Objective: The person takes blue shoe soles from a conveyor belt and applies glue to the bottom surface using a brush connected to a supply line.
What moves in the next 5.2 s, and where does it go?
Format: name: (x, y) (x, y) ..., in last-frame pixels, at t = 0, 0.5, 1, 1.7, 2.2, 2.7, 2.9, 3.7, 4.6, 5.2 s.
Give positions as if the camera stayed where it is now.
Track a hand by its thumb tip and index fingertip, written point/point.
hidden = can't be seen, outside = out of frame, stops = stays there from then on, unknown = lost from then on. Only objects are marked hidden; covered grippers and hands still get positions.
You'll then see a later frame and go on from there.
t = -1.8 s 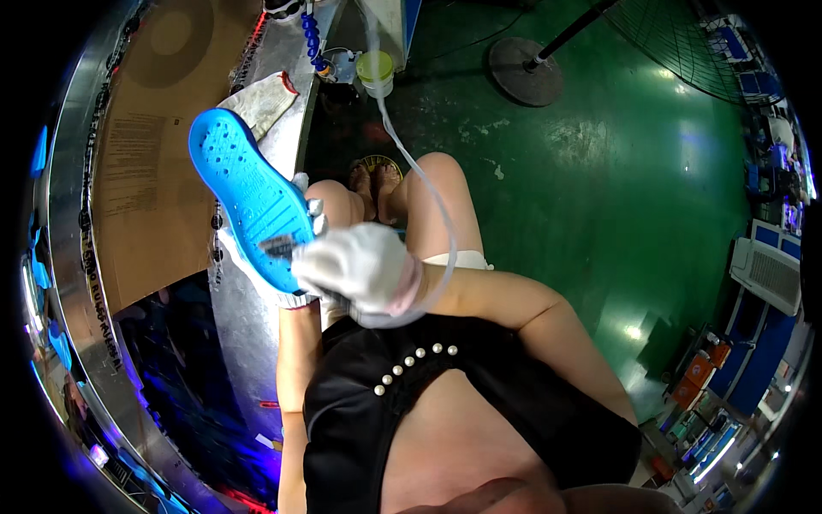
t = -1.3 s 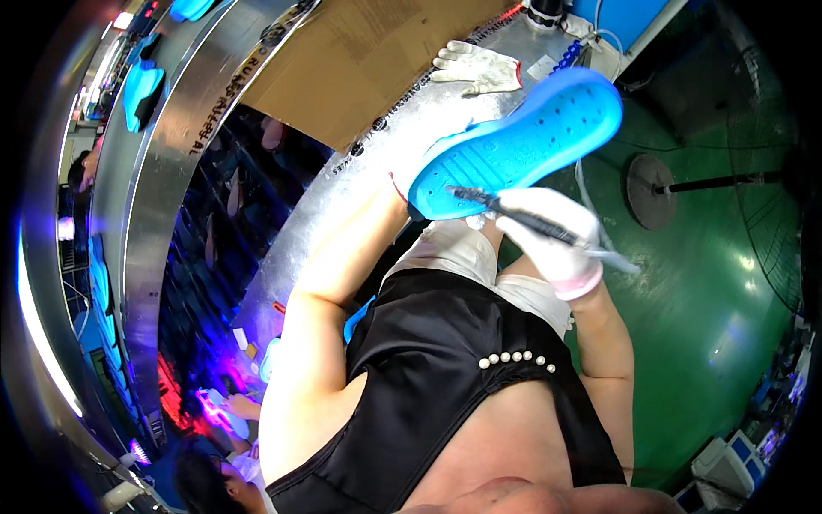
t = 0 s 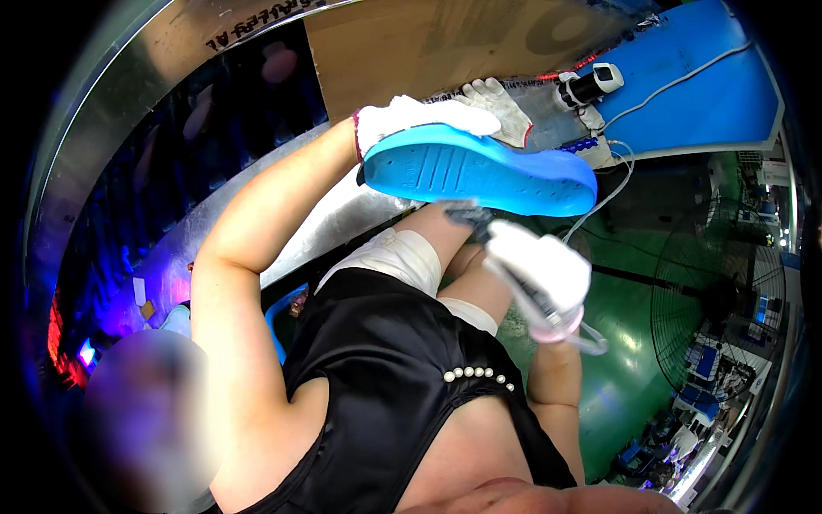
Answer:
black glue brush with supply tube: (511, 263) (514, 268) (506, 245) (476, 202) (516, 184) (491, 183) (496, 188) (492, 210) (446, 270) (489, 236)
blue shoe sole: (478, 173) (475, 157) (239, 11) outside stops
blue shoe sole: hidden hidden hidden hidden (380, 137) (401, 151) (431, 160) (474, 151) (491, 169) (476, 179)
left hand: (444, 128)/(474, 121) (438, 148)/(475, 113) unknown
right hand: (496, 266)/(490, 239) (491, 261)/(493, 246) (490, 264)/(511, 239) (478, 214)/(487, 193) (510, 187)/(515, 177) (492, 186)/(490, 184) (485, 180)/(490, 180) (476, 207)/(490, 194) (452, 248)/(445, 231) (469, 246)/(469, 228)

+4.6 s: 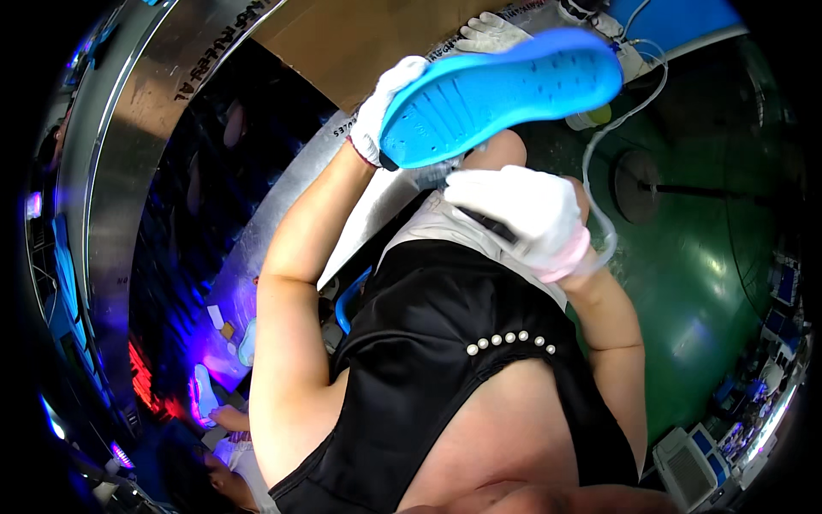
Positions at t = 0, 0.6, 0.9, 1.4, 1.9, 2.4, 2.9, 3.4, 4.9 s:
black glue brush with supply tube: (483, 221) (519, 172) (522, 172) (546, 166) (579, 131) (531, 161) (540, 157) (513, 144) (479, 172)
blue shoe sole: (498, 99) (491, 112) (478, 104) (465, 83) (431, 59) (107, 57) stops
blue shoe sole: hidden hidden hidden hidden hidden (49, 279) (49, 279) (54, 244) (431, 117)
left hand: (411, 53)/(475, 75) (437, 110)/(463, 69) (424, 111)/(450, 55) (379, 52)/(405, 36) (318, 25)/(364, 33) (96, 123)/(163, 18) outside (68, 245)/(59, 238) (396, 127)/(448, 121)
right hand: (486, 195)/(469, 179) (502, 188)/(493, 169) (520, 194)/(499, 168) (528, 182)/(528, 165) (555, 155)/(561, 140) (512, 172)/(530, 147) (527, 171)/(534, 144) (506, 159)/(507, 132) (457, 170)/(462, 160)

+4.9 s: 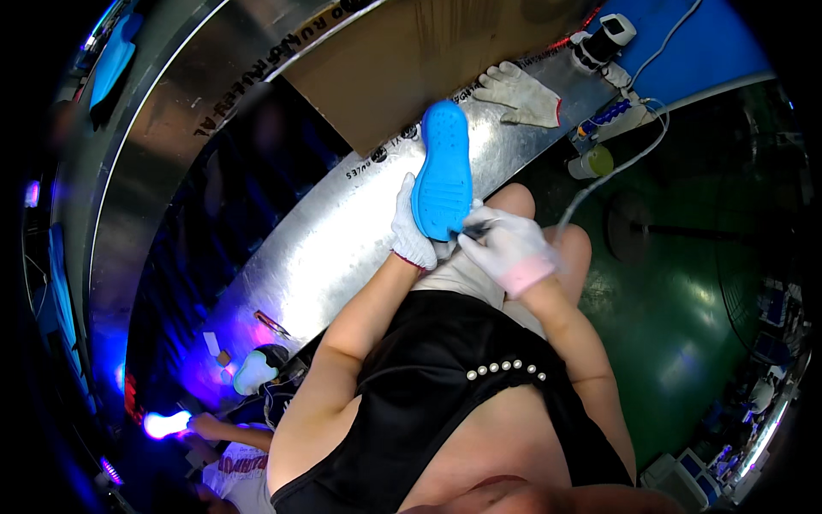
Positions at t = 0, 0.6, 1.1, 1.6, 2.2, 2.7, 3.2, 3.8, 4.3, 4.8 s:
black glue brush with supply tube: (488, 231) (472, 280) (495, 280) (501, 273) (488, 298) (514, 278) (561, 254) (553, 288) (521, 250) (552, 194)
blue shoe sole: (443, 171) (466, 152) (505, 179) (500, 199) (505, 195) (484, 179) (466, 157) (212, 100) (148, 14) (148, 14)
blue shoe sole: hidden hidden hidden hidden hidden hidden hidden hidden (58, 244) (100, 272)
left hand: (406, 176)/(458, 173) (406, 164)/(491, 163) (436, 145)/(492, 162) (460, 164)/(480, 169) (439, 182)/(457, 166) (431, 185)/(458, 143) (397, 171)/(423, 131) (81, 200)/(192, 93) (61, 287)/(56, 280) (192, 265)/(178, 262)
right hand: (467, 228)/(472, 218) (471, 286)/(462, 270) (502, 289)/(479, 281) (501, 288)/(486, 270) (490, 294)/(482, 284) (519, 283)/(501, 272) (541, 260)/(538, 249) (529, 312)/(547, 280) (508, 264)/(515, 243) (553, 200)/(552, 181)

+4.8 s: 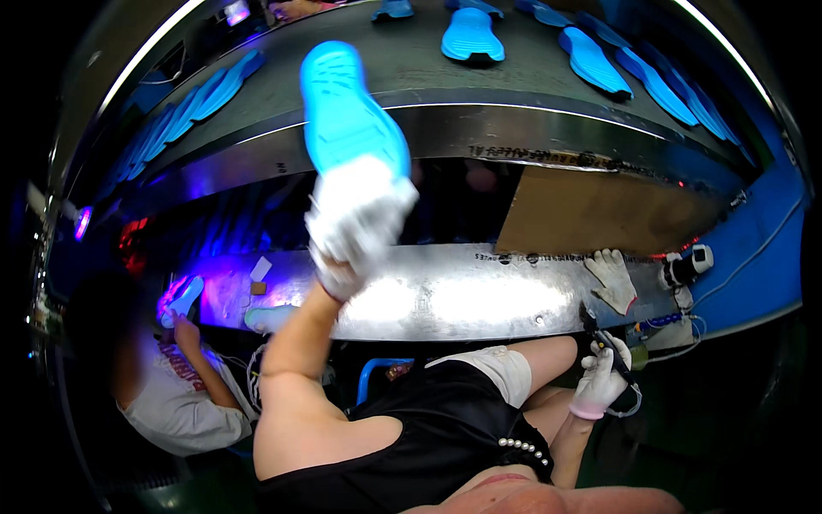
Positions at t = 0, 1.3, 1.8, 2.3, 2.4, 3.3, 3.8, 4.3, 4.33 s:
black glue brush with supply tube: (609, 347) (547, 346) (578, 345) (549, 373) (542, 369) (545, 388) (565, 386) (588, 351) (582, 352)
blue shoe sole: (352, 122) (573, 305) (571, 299) (581, 325) (585, 333) (569, 320) (568, 307) (583, 293) (584, 287)
left hand: (405, 198)/(402, 187) (531, 289)/(577, 312) (537, 269)/(581, 296) (568, 272)/(589, 308) (572, 280)/(587, 309) (567, 284)/(583, 277) (560, 266)/(574, 262) (550, 248)/(600, 284) (551, 246)/(601, 284)
right hand: (608, 349)/(613, 340) (552, 336)/(562, 328) (557, 351)/(568, 340) (545, 376)/(544, 365) (534, 379)/(532, 365) (548, 390)/(547, 375) (569, 386)/(573, 371) (576, 341)/(587, 335) (572, 340)/(583, 333)

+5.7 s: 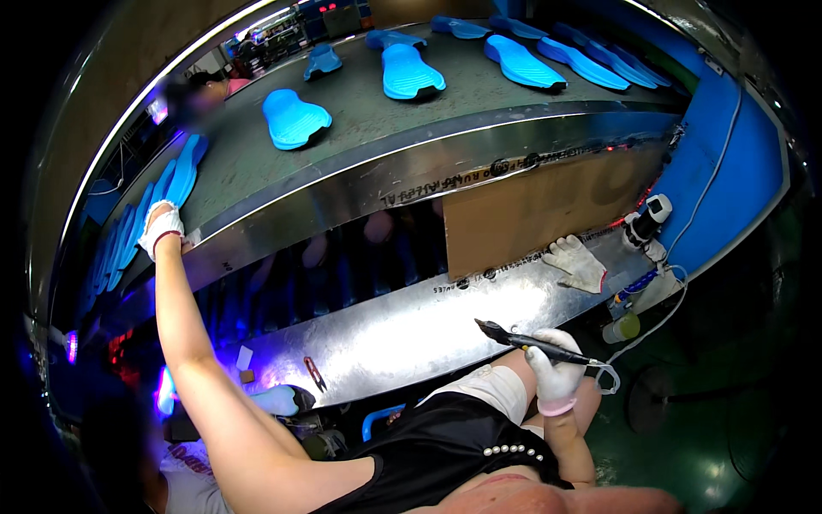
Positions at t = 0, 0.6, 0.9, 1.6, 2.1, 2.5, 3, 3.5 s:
black glue brush with supply tube: (537, 344) (559, 333) (567, 334) (557, 331) (549, 334) (506, 374) (525, 368) (525, 376)
blue shoe sole: (184, 173) (191, 191) (347, 245) (495, 314) (515, 315) (517, 305) (526, 303) (539, 340)
left hand: (157, 219)/(162, 222) (207, 210)/(200, 204) (404, 338)/(406, 330) (475, 309)/(511, 323) (484, 311)/(525, 318) (496, 300)/(541, 317) (496, 277)/(540, 302) (530, 306)/(538, 313)
right hand: (523, 353)/(532, 338) (552, 333)/(557, 322) (558, 335)/(563, 326) (549, 328)/(551, 327) (525, 339)/(533, 332) (509, 373)/(512, 361) (510, 378)/(515, 367) (513, 386)/(510, 371)

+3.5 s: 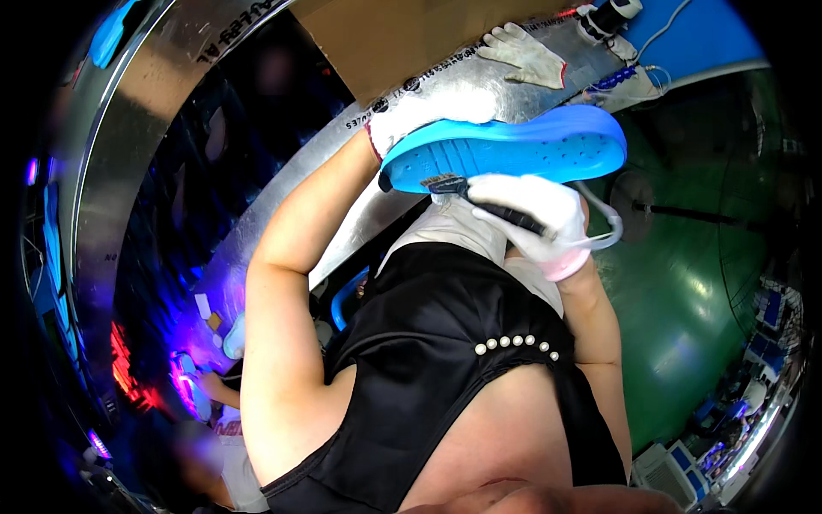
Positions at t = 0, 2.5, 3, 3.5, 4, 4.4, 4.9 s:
black glue brush with supply tube: (498, 208) (502, 174) (561, 156) (473, 131) (454, 188) (502, 170) (477, 231)
blue shoe sole: hidden (51, 222) (414, 121) (441, 120) (460, 113) (457, 113) (485, 129)
left hand: (480, 109)/(494, 118) (58, 248)/(57, 248) (432, 213)/(433, 202) (397, 132)/(453, 128) (416, 133)/(473, 133) (401, 128)/(466, 114) (412, 91)/(484, 106)
right hand: (485, 224)/(474, 206) (485, 181)/(491, 156) (564, 156)/(565, 147) (450, 125)/(456, 120) (456, 177)/(459, 159) (470, 181)/(475, 166) (476, 238)/(464, 227)

